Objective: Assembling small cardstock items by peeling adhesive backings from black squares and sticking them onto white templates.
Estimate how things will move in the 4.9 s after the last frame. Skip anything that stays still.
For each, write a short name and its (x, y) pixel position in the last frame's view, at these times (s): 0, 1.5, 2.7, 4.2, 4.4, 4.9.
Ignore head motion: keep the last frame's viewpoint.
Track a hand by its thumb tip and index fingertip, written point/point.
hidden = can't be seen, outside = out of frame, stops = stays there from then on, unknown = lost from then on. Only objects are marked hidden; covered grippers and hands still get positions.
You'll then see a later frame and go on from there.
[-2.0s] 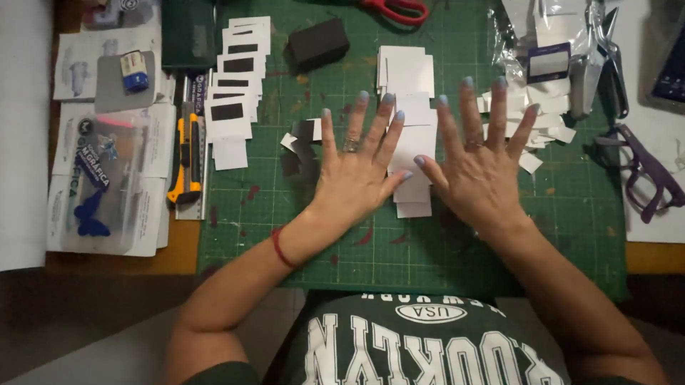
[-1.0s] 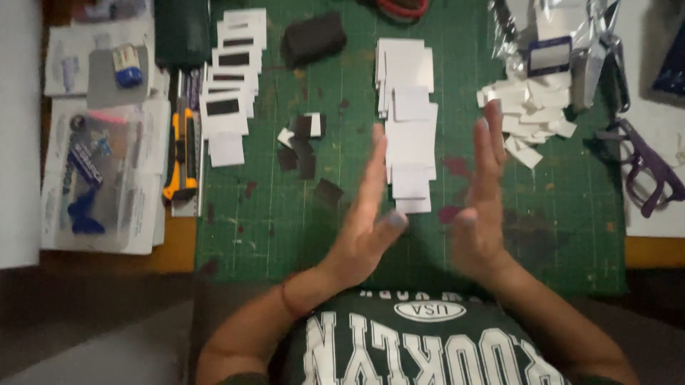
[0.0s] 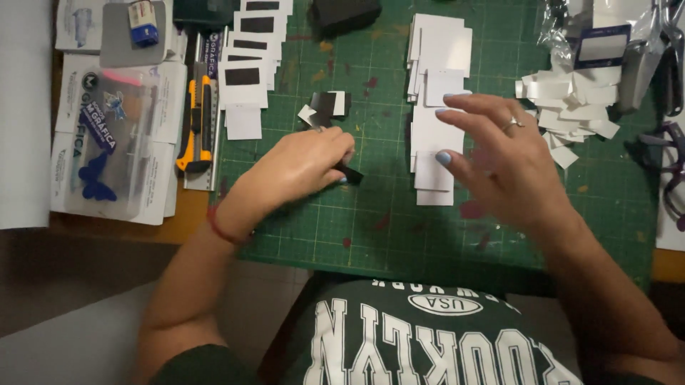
black adhesive square: (349, 173) (457, 127) (461, 121) (463, 121) (462, 123) (460, 118)
left hand: (338, 178)/(338, 164) (442, 161)/(458, 113) (450, 180)/(457, 116) (451, 187)/(458, 117) (449, 186)/(458, 116) (459, 193)/(460, 115)
right hand: (443, 156)/(442, 115) (463, 132)/(465, 119) (464, 128)/(466, 116) (470, 130)/(464, 124) (474, 127)/(467, 122) (467, 134)/(468, 119)

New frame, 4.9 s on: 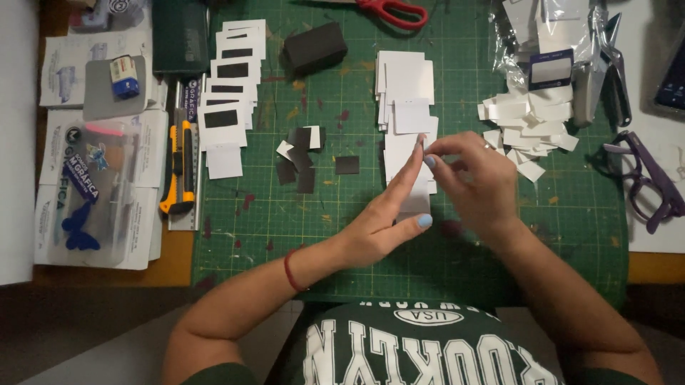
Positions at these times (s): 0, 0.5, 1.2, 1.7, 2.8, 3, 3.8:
black adhesive square: (423, 148) (412, 172) (404, 154) (412, 165) (408, 170) stops
left hand: (428, 218)/(422, 145) (414, 186)/(415, 159) (384, 155)/(388, 164) (393, 168)/(394, 179) (412, 239)/(413, 208) stops
right hand: (433, 160)/(433, 147) (418, 183)/(413, 174) (588, 109)/(591, 91) (429, 162)/(420, 173) (421, 158)/(419, 162) stops

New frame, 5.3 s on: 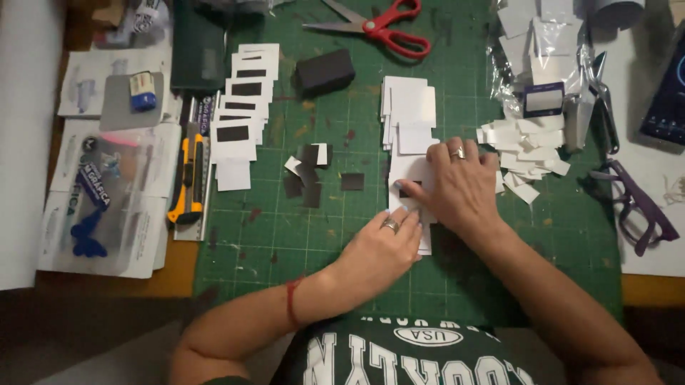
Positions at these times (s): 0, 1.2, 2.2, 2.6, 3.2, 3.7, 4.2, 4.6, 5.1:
black adhesive square: (409, 189) (413, 189) (229, 153) (234, 151) stops
black adhesive square: (352, 182) (352, 182) (352, 182) (352, 182) (354, 182) (372, 185) (431, 198) (439, 173) (433, 168)
white cardstock template: (407, 203) (413, 202) (232, 169) (236, 169) stops
left hand: (418, 256)/(421, 227) (426, 248)/(423, 226) (218, 152)/(220, 135) (222, 149)/(215, 124) (347, 191)/(345, 168) (362, 189)/(365, 181) (430, 197)/(442, 186) (426, 204)/(436, 165) (436, 221)/(432, 164)
right hand: (404, 186)/(434, 161) (428, 183)/(431, 174) (430, 190)/(418, 180) (430, 189)/(419, 181) (436, 186)/(424, 177) (456, 167)/(447, 156) (440, 194)/(431, 189) (450, 170)/(445, 153) (440, 175)/(439, 164)

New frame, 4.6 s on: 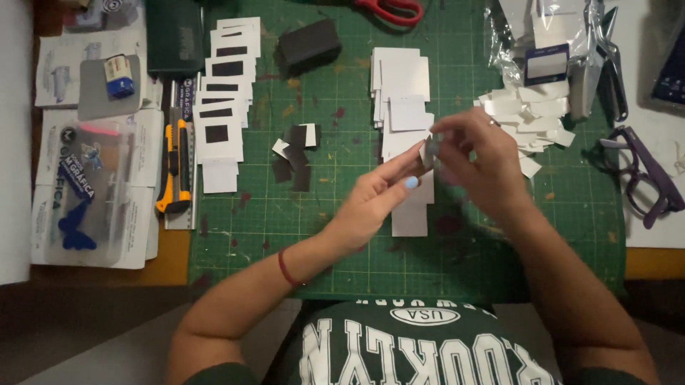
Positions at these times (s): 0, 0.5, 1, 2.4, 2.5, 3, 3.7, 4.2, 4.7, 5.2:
black adhesive square: (429, 150) (422, 145) (425, 143) (428, 146) (429, 146) (430, 148) (427, 146) (422, 162) (411, 165) (408, 176)
white backing paper: hidden hidden hidden (430, 138) (431, 139) (433, 141) (430, 140) (421, 151) (413, 161) (473, 139)
left hand: (415, 184)/(425, 141) (425, 201)/(420, 141) (427, 205)/(421, 141) (434, 219)/(426, 144) (433, 220)/(425, 144) (429, 218)/(426, 146) (430, 218)/(424, 147) (419, 188)/(426, 154) (409, 175)/(408, 154) (408, 174)/(409, 140)
right hand: (441, 146)/(436, 128) (430, 152)/(429, 140) (435, 152)/(430, 143) (431, 157)/(432, 153) (431, 156)/(433, 152) (434, 155)/(434, 150) (436, 158)/(434, 150) (424, 164)/(426, 156) (417, 181)/(415, 171) (417, 182)/(417, 172)

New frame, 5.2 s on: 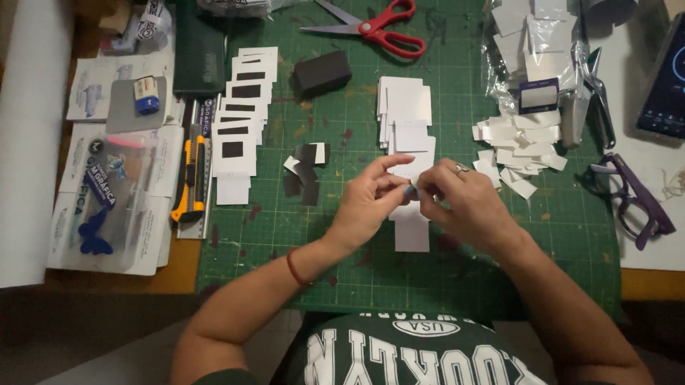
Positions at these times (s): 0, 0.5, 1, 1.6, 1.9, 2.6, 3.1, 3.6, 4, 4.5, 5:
black adhesive square: (412, 191) (414, 177) (404, 176) (426, 170) (422, 193) (410, 195) stops
white backing paper: (472, 159) (522, 143) hidden hidden hidden hidden hidden hidden hidden hidden hidden
left hand: (412, 189)/(414, 158) (400, 180)/(406, 161) (390, 178)/(396, 155) (409, 193)/(406, 160) (399, 233)/(387, 163) (395, 237)/(390, 173) stops
right hand: (420, 197)/(420, 188) (546, 137)/(545, 143) (431, 183)/(421, 181) (446, 170)/(444, 169) (434, 187)/(430, 187) (419, 189)/(420, 188) (418, 189)/(419, 186) (414, 192)/(419, 186) (410, 193)/(426, 184) (415, 188)/(442, 183) (406, 196)/(444, 168)

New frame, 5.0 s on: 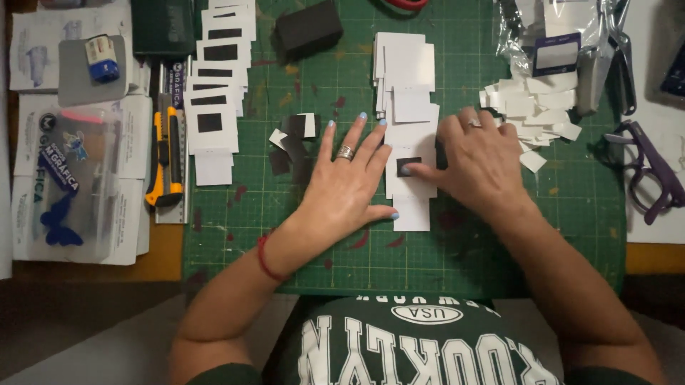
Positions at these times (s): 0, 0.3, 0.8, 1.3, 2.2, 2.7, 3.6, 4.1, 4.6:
black adhesive square: (409, 167) (410, 166) (405, 190) (201, 150) (208, 145) stops
black adhesive square: (293, 148) (293, 148) (293, 148) (293, 148) (293, 150) (419, 164) (423, 145) (428, 144) (430, 147)
white cardstock template: (411, 187) (411, 187) (400, 202) (210, 169) stops
left hand: (395, 214)/(385, 146) (395, 215)/(386, 146) (397, 188)/(401, 171) (181, 143)/(192, 139) (301, 156)/(287, 145) (409, 165)/(420, 160) (422, 190)/(422, 137) (429, 202)/(429, 140) (428, 205)/(432, 143)
right hand: (407, 170)/(450, 137) (426, 159)/(451, 124) (431, 177)/(432, 178) (428, 171)/(416, 162) (428, 170)/(418, 156) (434, 160)/(410, 164) (432, 151)/(431, 143) (432, 154)/(427, 146) (434, 158)/(430, 153)

